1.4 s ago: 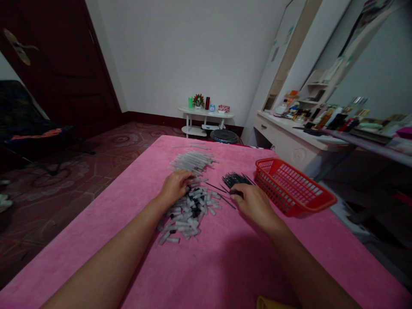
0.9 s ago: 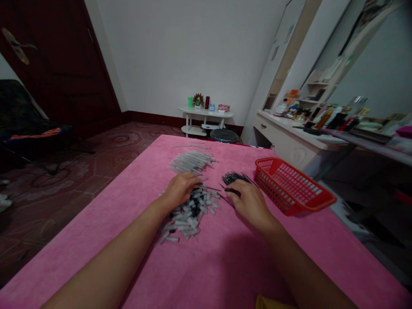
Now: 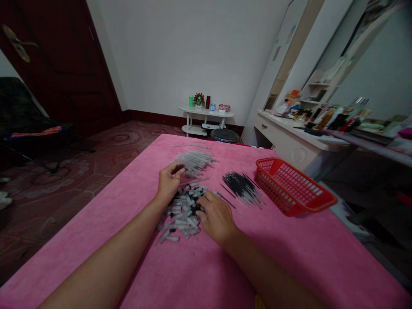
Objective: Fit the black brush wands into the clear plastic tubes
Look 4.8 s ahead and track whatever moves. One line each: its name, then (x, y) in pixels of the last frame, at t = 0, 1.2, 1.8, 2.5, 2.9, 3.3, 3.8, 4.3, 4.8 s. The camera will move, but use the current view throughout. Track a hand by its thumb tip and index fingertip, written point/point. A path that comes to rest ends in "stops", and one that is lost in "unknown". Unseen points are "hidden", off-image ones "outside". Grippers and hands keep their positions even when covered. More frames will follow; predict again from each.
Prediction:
clear plastic tube: (180, 171) (206, 185) (208, 189) (211, 191) (210, 191) (210, 191) (210, 191) (209, 191) (207, 188)
left hand: (185, 169)/(186, 166) (202, 186)/(208, 184) (204, 188)/(211, 186) (206, 190)/(212, 190) (205, 190)/(212, 189) (206, 191)/(211, 189) (205, 191)/(212, 190) (206, 191)/(212, 190) (203, 187)/(209, 186)
right hand: (198, 213)/(198, 208) (221, 190)/(219, 187) (221, 193)/(218, 191) (220, 191)/(220, 197) (220, 192)/(220, 197) (220, 192)/(219, 198) (219, 193)/(219, 198) stops

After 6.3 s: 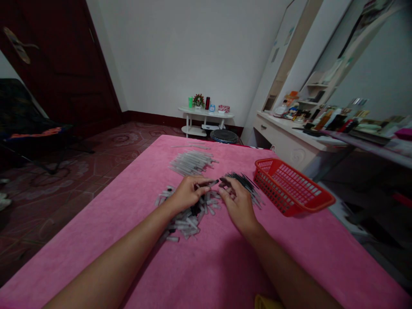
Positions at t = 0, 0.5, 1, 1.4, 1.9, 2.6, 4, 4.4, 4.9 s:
clear plastic tube: (209, 185) (211, 190) (194, 174) (193, 175) (194, 175) (201, 180) (205, 181) (207, 182) (292, 170)
clear plastic cap: hidden hidden hidden (217, 198) (217, 196) (220, 192) (221, 193) (220, 197) (305, 178)
left hand: (210, 189)/(216, 181) (212, 195)/(219, 191) (196, 169)/(190, 166) (191, 168)/(187, 167) (194, 170)/(190, 168) (199, 174)/(194, 172) (205, 176)/(198, 173) (205, 177)/(203, 172) (178, 172)/(182, 169)
right hand: (222, 189)/(220, 181) (224, 188)/(224, 192) (211, 214)/(213, 210) (216, 196)/(216, 191) (217, 196)/(215, 189) (222, 192)/(218, 189) (222, 193)/(223, 195) (223, 196)/(223, 201) (298, 175)/(304, 177)

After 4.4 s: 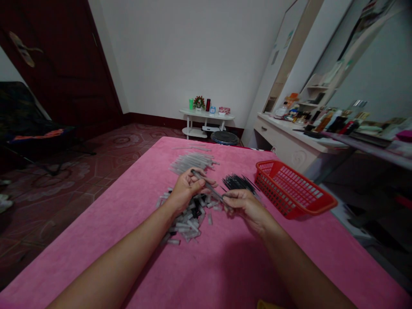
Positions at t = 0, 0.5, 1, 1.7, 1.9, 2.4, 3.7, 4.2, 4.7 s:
clear plastic tube: (208, 185) (293, 172) hidden hidden hidden hidden hidden hidden hidden
clear plastic tube: hidden hidden hidden (200, 181) (201, 180) (203, 185) (186, 166) (189, 171) (189, 175)
black brush wand: hidden (227, 202) (227, 202) (229, 195) (227, 189) (224, 190) hidden hidden hidden
clear plastic cap: (221, 199) (307, 180) hidden hidden hidden hidden hidden hidden hidden
left hand: (207, 179)/(204, 174) (179, 174)/(183, 171) (186, 184)/(191, 181) (185, 185)/(193, 183) (188, 185)/(195, 182) (192, 185)/(201, 184) (192, 170)/(190, 166) (193, 172)/(191, 168) (197, 175)/(195, 171)
right hand: (224, 198)/(224, 203) (299, 177)/(306, 179) unknown

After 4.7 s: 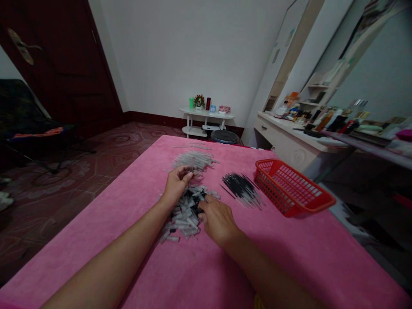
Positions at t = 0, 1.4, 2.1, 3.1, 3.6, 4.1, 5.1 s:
clear plastic tube: (189, 173) (211, 186) (214, 190) (214, 191) (214, 191) (214, 191) (192, 177)
left hand: (196, 173)/(194, 169) (201, 188)/(209, 185) (204, 190)/(211, 189) (203, 191)/(210, 189) (203, 191)/(210, 190) (204, 191)/(210, 190) (197, 177)/(199, 174)
right hand: (205, 213)/(201, 213) (224, 188)/(225, 186) (225, 189)/(223, 193) (223, 190)/(224, 201) (222, 191)/(224, 201) (222, 191)/(223, 198) (210, 206)/(216, 210)

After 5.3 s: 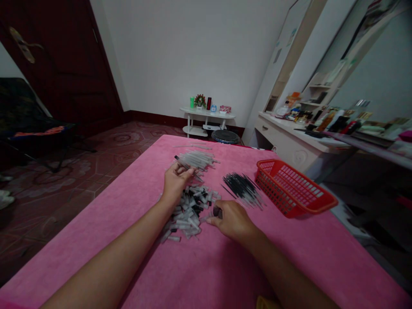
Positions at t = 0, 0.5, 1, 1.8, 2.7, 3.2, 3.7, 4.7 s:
clear plastic tube: (187, 168) (194, 173) (202, 180) (204, 183) (205, 184) (205, 187) (227, 175) hidden
clear plastic cap: (208, 220) (219, 198) (218, 197) (220, 196) (217, 200) (219, 210) hidden hidden
left hand: (196, 170)/(191, 166) (201, 172)/(196, 168) (208, 177)/(202, 174) (212, 183)/(201, 180) (213, 185)/(203, 180) (212, 189)/(203, 181) (205, 177)/(206, 174) (182, 181)/(186, 181)
right hand: (209, 219)/(216, 217) (219, 198)/(218, 199) (220, 197)/(218, 197) (223, 196)/(223, 201) (219, 204)/(218, 209) (218, 207)/(220, 213) (241, 183)/(243, 190) unknown

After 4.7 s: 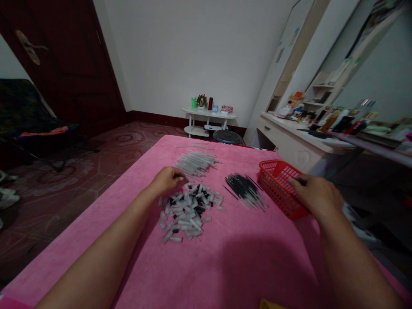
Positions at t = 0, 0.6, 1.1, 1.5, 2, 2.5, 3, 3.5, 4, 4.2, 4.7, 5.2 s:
clear plastic tube: hidden hidden (197, 179) (200, 180) (202, 186) (208, 190) (192, 174) (186, 175) (190, 176) (200, 181) (205, 185) (208, 188)
left hand: (183, 182)/(187, 181) (181, 179)/(185, 177) (195, 181)/(202, 178) (199, 184)/(206, 182) (200, 185)/(206, 184) (204, 189)/(210, 190) (191, 174)/(196, 171) (188, 175)/(192, 172) (192, 177)/(197, 174) (198, 182)/(205, 179) (201, 184)/(208, 181) (201, 187)/(209, 185)

